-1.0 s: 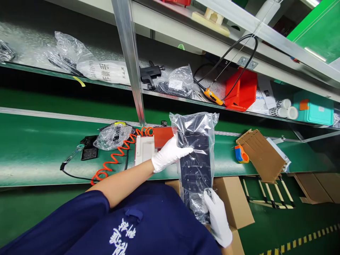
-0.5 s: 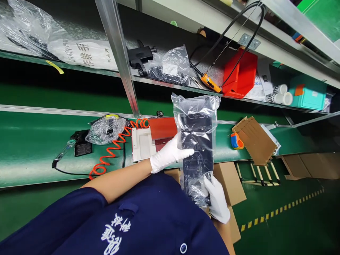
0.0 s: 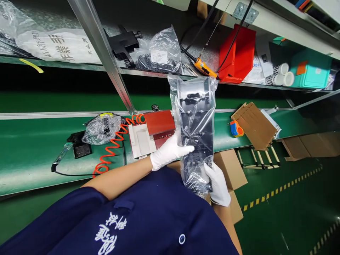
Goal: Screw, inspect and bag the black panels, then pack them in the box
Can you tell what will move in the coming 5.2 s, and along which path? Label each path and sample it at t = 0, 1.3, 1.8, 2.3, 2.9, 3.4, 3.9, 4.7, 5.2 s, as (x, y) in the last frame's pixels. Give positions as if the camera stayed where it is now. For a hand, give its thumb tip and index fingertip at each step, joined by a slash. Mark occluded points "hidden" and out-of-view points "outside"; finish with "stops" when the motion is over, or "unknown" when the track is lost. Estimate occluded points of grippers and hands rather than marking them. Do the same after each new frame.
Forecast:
black panel in clear plastic bag: (195, 133) (191, 150) (215, 157) (199, 154) (196, 154) (196, 150) (198, 154) (198, 149) (197, 154)
left hand: (196, 148)/(194, 129) (199, 131)/(209, 130) (210, 143)/(212, 125) (198, 137)/(193, 121) (196, 137)/(191, 124) (199, 155)/(196, 142) (196, 137)/(194, 120) (199, 158)/(198, 146) (199, 140)/(193, 126)
right hand: (203, 163)/(198, 158) (199, 183)/(195, 184) (216, 182)/(209, 173) (209, 185)/(203, 177) (206, 186)/(199, 174) (206, 179)/(198, 175) (206, 181)/(201, 171) (207, 181)/(200, 170) (206, 184)/(201, 170)

